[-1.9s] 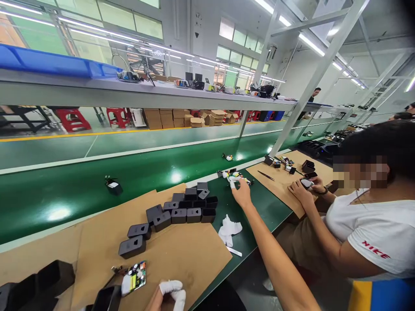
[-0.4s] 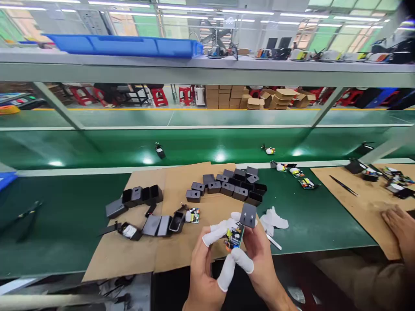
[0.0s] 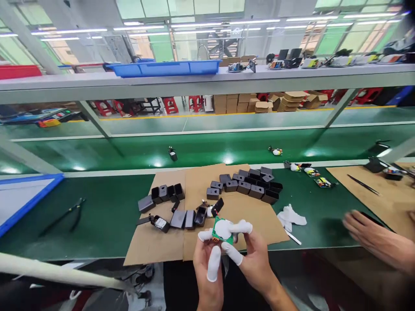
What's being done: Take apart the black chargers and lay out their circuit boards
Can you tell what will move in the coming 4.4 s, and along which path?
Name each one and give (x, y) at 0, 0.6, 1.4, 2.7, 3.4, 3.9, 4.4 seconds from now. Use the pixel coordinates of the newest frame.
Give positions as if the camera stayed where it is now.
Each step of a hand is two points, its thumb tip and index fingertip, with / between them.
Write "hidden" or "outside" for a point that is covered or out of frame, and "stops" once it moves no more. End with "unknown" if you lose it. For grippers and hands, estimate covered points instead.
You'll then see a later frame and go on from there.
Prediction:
green circuit board with white paste and plug cover: (223, 231) (258, 243) (281, 253) outside outside outside (220, 304)
black charger shell: (213, 194) (213, 194) (220, 239) (213, 298) (222, 299) (225, 297) (220, 297)
left hand: (219, 241)/(216, 232) (234, 220)/(234, 220) (222, 262)/(205, 218) (194, 261)/(208, 290) (215, 265)/(221, 284) (214, 263)/(226, 279) unknown
right hand: (223, 245)/(227, 232) (258, 263)/(259, 228) (276, 269)/(287, 238) outside/(255, 294) outside/(235, 292) outside/(229, 297) outside/(219, 282)

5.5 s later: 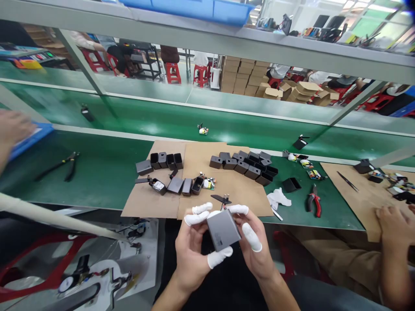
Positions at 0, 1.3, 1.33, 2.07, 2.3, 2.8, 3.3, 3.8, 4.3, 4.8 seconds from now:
black charger shell: (223, 230) (224, 221) (224, 221) (234, 203) (237, 197) (239, 196) (236, 193) (237, 195) (262, 198) (245, 192)
left hand: (228, 248)/(207, 218) (225, 231)/(212, 213) (225, 231)/(212, 213) (230, 207)/(236, 197) (232, 213)/(231, 196) (227, 206)/(224, 199) (225, 204)/(222, 199) stops
right hand: (238, 225)/(230, 211) (234, 215)/(230, 205) (234, 215)/(231, 205) (234, 205)/(239, 191) (238, 205)/(239, 195) (240, 205)/(239, 196) (238, 203)/(235, 193) (244, 197)/(245, 188) (265, 204)/(261, 195) (249, 202)/(248, 194)

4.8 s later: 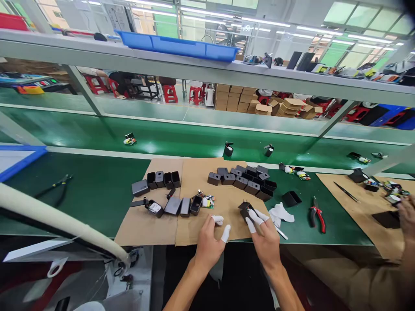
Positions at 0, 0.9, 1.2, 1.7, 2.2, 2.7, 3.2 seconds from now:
left hand: (225, 226)/(224, 224) (225, 225)/(224, 224) (226, 226)/(225, 224) (226, 225)/(225, 223) (239, 209)/(238, 204) (238, 210)/(234, 201) (239, 214)/(234, 202)
right hand: (252, 221)/(250, 213) (242, 221)/(242, 212) (244, 223)/(249, 214) (244, 222)/(248, 213) (243, 222)/(245, 209) (255, 214)/(258, 207) (252, 210)/(253, 207)

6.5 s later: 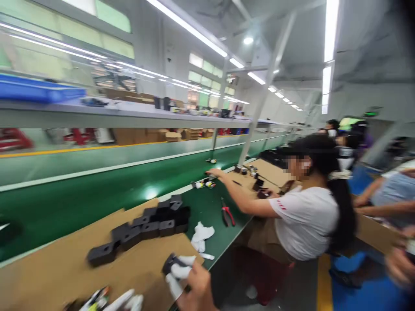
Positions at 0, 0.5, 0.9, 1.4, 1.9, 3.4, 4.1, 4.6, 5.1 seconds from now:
black charger shell: (172, 265) (163, 279) (167, 275) (174, 279) outside (80, 215) hidden hidden hidden
left hand: (163, 270)/(157, 266) (140, 298)/(139, 292) (140, 298)/(140, 293) (140, 298)/(140, 293) outside/(143, 309) (87, 207)/(80, 210) unknown
right hand: (202, 244)/(203, 233) (172, 281)/(170, 275) (171, 283)/(173, 276) (182, 269)/(178, 266) outside/(164, 285) (144, 285)/(146, 295) (152, 295)/(157, 302) unknown

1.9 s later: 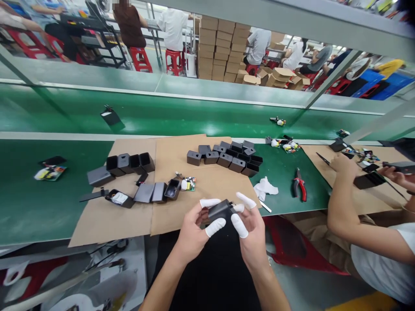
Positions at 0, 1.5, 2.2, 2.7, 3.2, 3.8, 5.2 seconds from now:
black charger shell: (220, 213) (180, 122) (69, 135) stops
green circuit board with white paste and plug cover: (188, 184) (188, 184) (188, 184) (188, 184) (188, 184) (203, 171) (240, 248)
black charger shell: (172, 189) (172, 189) (172, 189) (172, 189) (172, 189) (172, 189) (198, 253)
left hand: (226, 223)/(219, 204) (186, 117)/(181, 118) (111, 194)/(83, 188) unknown
right hand: (231, 213)/(236, 201) (218, 191)/(215, 196) (235, 202)/(233, 208) unknown

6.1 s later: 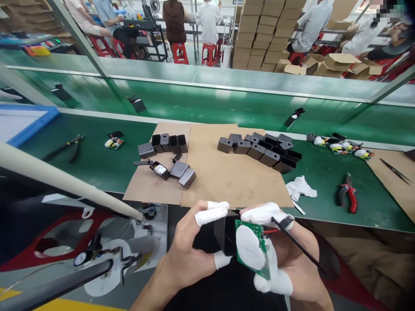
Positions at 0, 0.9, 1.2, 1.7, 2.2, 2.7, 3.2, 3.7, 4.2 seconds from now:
green circuit board with white paste and plug cover: (252, 247) (237, 236) (230, 230) hidden hidden hidden hidden hidden hidden
black charger shell: (224, 235) (225, 233) (225, 231) (225, 231) (230, 219) (229, 211) (234, 213) (227, 185) (231, 181)
left hand: (230, 247)/(226, 211) (232, 247)/(230, 211) (240, 258)/(231, 212) (213, 227)/(225, 209) (218, 219)/(221, 200) (233, 225)/(219, 204) (236, 227)/(224, 208) (224, 196)/(227, 181) (220, 194)/(220, 178)
right hand: (260, 287)/(255, 223) (232, 258)/(236, 218) (226, 265)/(235, 210) (237, 258)/(240, 211) (241, 233)/(244, 202) (240, 201)/(238, 194) (244, 202)/(244, 197) (226, 195)/(235, 178) (233, 192)/(230, 180)

